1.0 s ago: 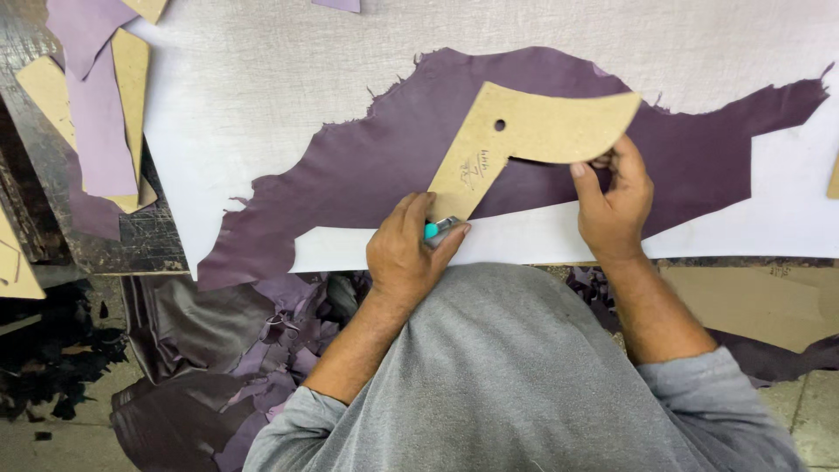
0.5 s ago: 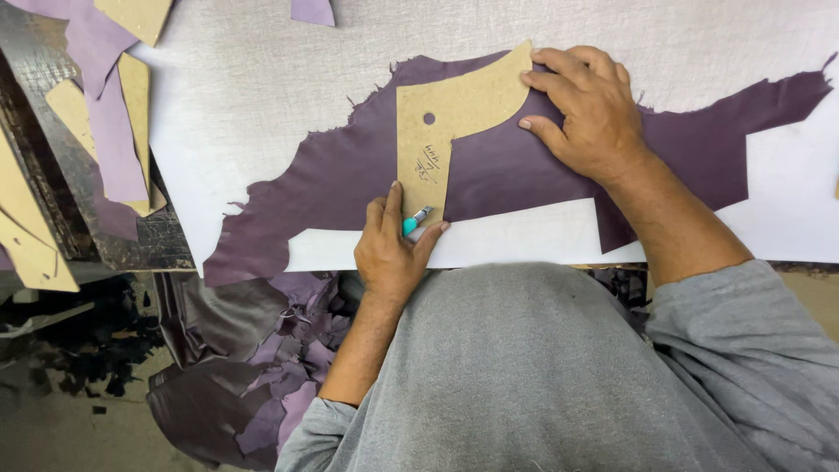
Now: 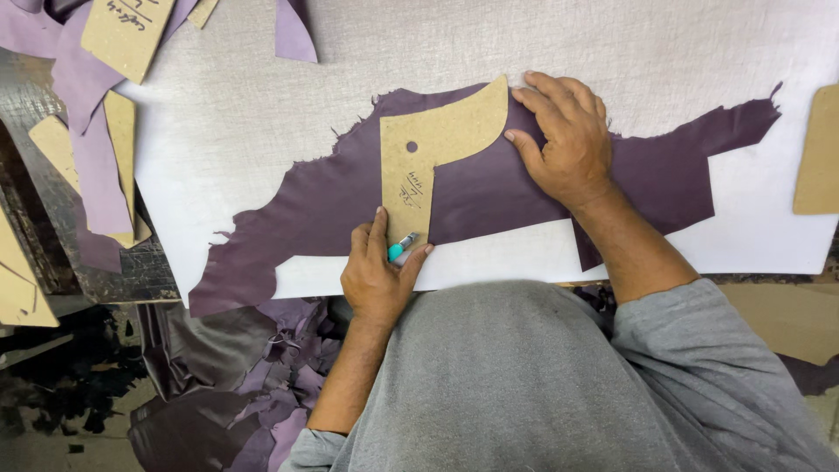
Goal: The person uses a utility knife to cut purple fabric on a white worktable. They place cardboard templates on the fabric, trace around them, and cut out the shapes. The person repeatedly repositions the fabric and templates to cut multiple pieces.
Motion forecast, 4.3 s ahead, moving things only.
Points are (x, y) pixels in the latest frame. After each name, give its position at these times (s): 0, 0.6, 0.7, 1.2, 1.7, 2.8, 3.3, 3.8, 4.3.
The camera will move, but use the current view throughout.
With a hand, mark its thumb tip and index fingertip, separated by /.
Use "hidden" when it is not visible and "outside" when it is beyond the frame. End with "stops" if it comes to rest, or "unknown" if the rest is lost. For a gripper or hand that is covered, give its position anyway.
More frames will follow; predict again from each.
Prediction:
curved L-shaped cardboard template: (423, 144) (421, 148) (420, 147) (414, 146) (540, 284) (437, 202) stops
left hand: (430, 249)/(377, 210) (428, 252)/(374, 212) (427, 251)/(374, 212) (420, 245)/(368, 210) (442, 295)/(446, 286) (377, 251)/(357, 226) (366, 262)/(354, 231) (350, 266)/(353, 235) (342, 270)/(349, 246)
right hand: (511, 132)/(522, 93) (580, 212)/(634, 155) (596, 212)/(657, 161) (666, 212)/(718, 184) (637, 262)/(670, 213) (467, 264)/(470, 249) (461, 244)/(457, 226) (458, 243)/(458, 228) (460, 244)/(462, 233)

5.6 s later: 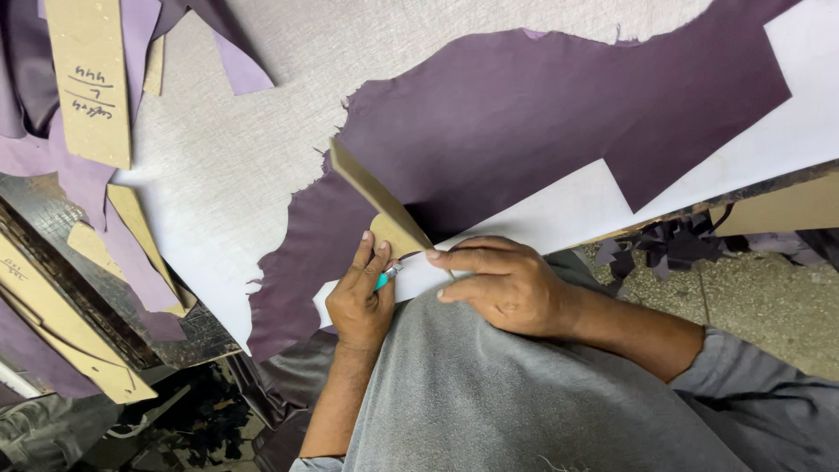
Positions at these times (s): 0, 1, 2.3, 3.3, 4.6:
curved L-shaped cardboard template: (387, 210) (399, 89) hidden hidden hidden
long rectangular cardboard template: (89, 68) hidden hidden (433, 245) (465, 238)
left hand: (393, 263)/(385, 243) (386, 243)/(374, 223) (166, 190)/(101, 163) (380, 322)/(356, 296) (393, 301)/(369, 269)
right hand: (453, 291)/(451, 288) (441, 115)/(435, 77) (618, 114)/(685, 40) (588, 179)/(596, 144) (581, 237)/(581, 206)

